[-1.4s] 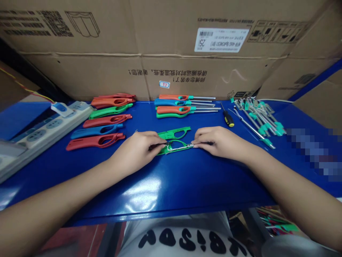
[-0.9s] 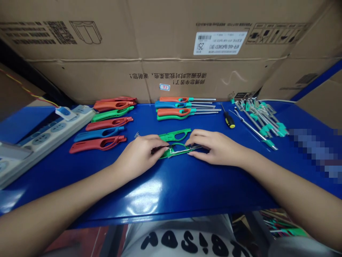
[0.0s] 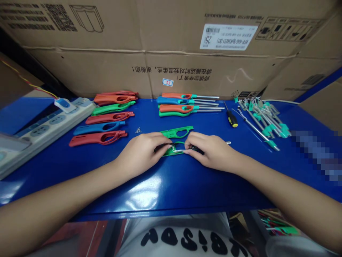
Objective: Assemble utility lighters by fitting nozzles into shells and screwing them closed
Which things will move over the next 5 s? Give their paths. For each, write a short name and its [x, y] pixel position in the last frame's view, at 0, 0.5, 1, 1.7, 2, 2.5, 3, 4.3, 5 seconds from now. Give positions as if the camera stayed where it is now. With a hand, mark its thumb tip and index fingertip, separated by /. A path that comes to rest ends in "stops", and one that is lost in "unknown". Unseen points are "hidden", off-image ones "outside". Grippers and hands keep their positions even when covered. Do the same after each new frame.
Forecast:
left hand: [170, 146]/[173, 146] [169, 146]/[172, 147] [169, 146]/[172, 147] [169, 147]/[172, 147] [171, 148]/[173, 148] [170, 150]/[175, 149] [171, 149]/[174, 150] [171, 159]/[177, 145] [177, 159]/[184, 150]
right hand: [186, 151]/[188, 151] [187, 155]/[184, 150] [189, 154]/[177, 151] [183, 155]/[177, 154] [180, 155]/[181, 154] [189, 146]/[192, 146] [186, 148]/[187, 148] [185, 149]/[185, 148] [184, 144]/[187, 148]

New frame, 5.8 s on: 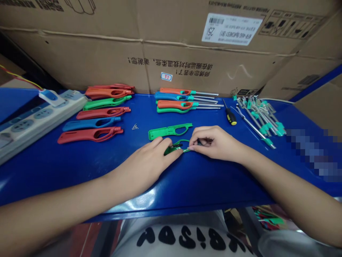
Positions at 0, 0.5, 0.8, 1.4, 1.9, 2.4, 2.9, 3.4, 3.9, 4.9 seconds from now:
small teal plastic trigger: hidden hidden hidden hidden hidden hidden hidden [206, 108] [206, 118] [204, 126]
left hand: [162, 158]/[181, 151] [167, 158]/[182, 151] [167, 157]/[181, 152] [165, 154]/[181, 152] [164, 152]/[180, 150] [167, 151]/[183, 145] [166, 150]/[179, 144] [164, 152]/[174, 144] [166, 156]/[174, 144] [173, 158]/[178, 143]
right hand: [190, 148]/[192, 149] [190, 148]/[191, 150] [195, 150]/[191, 153] [200, 157]/[191, 152] [251, 98]/[245, 92] [242, 106]/[242, 100] [232, 100]/[228, 100] [204, 111]/[213, 111] [204, 120]/[199, 120] [209, 121]/[209, 125]

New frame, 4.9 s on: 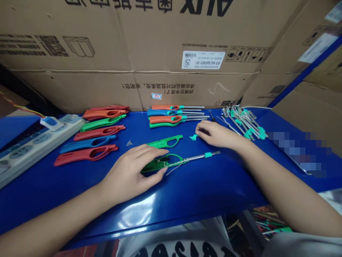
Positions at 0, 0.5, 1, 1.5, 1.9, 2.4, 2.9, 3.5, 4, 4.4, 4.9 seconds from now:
small teal plastic trigger: [193, 137] [194, 133] [197, 139] [185, 147] [177, 153] [173, 160] [170, 161] [168, 164] [169, 163] [170, 164] [171, 161]
left hand: [164, 170]/[168, 155] [160, 159]/[159, 162] [160, 159]/[158, 159] [159, 159]/[159, 160] [159, 158]/[160, 160] [163, 168]/[164, 160] [164, 167]/[165, 161] [165, 171]/[164, 164] [165, 171]/[167, 158] [164, 171]/[171, 161] [165, 167]/[172, 155]
right hand: [197, 132]/[198, 135] [190, 133]/[193, 132] [197, 144]/[199, 138] [191, 150]/[192, 152] [184, 153]/[184, 154] [181, 161]/[182, 162] [177, 161]/[177, 163] [175, 166]/[176, 166] [179, 167]/[177, 167] [177, 162]/[175, 160] [231, 116]/[235, 112]

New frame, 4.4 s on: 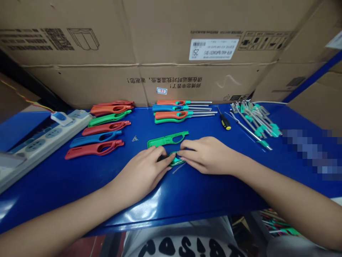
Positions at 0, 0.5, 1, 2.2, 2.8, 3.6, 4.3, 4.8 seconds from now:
small silvery lighter gas cartridge: hidden hidden [250, 104] [163, 140] [166, 149] [169, 153] stops
left hand: [170, 167]/[177, 157] [171, 164]/[178, 151] [169, 166]/[171, 158] [169, 147]/[170, 144] [172, 152]/[173, 152] [173, 156]/[177, 155] stops
right hand: [183, 159]/[180, 156] [241, 111]/[246, 107] [252, 109]/[253, 109] [180, 171]/[180, 167] [180, 157]/[181, 156] [180, 152]/[184, 157] [182, 152]/[183, 153] [181, 150]/[183, 153]

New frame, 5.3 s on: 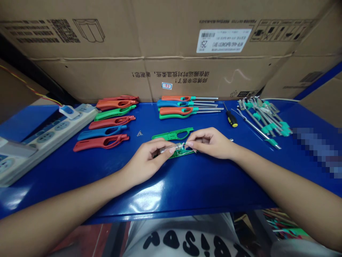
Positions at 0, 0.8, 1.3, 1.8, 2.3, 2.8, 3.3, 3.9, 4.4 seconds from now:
left hand: [176, 150]/[180, 151] [177, 151]/[181, 150] [177, 151]/[183, 151] [178, 152]/[181, 147] [178, 153]/[182, 149] [177, 151]/[181, 148] [169, 154]/[171, 153] stops
right hand: [186, 147]/[187, 149] [184, 145]/[186, 148] [182, 145]/[187, 147] [182, 145]/[187, 147] [181, 144]/[190, 145] [181, 142]/[190, 147] [191, 125]/[192, 131] [187, 135]/[185, 140] [185, 153]/[175, 152]

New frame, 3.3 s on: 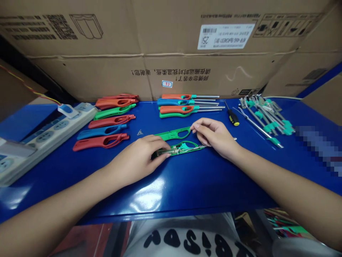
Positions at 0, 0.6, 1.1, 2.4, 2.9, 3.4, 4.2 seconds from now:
left hand: [170, 154]/[172, 152] [169, 155]/[173, 154] [168, 154]/[172, 154] [174, 163]/[186, 153] [174, 163]/[185, 155] [175, 163]/[185, 155] [172, 156]/[183, 149]
right hand: [192, 124]/[193, 130] [188, 134]/[186, 139] [186, 153]/[176, 152] [196, 151]/[193, 151] [195, 150]/[192, 149] [197, 149]/[193, 148] [195, 137]/[195, 137]

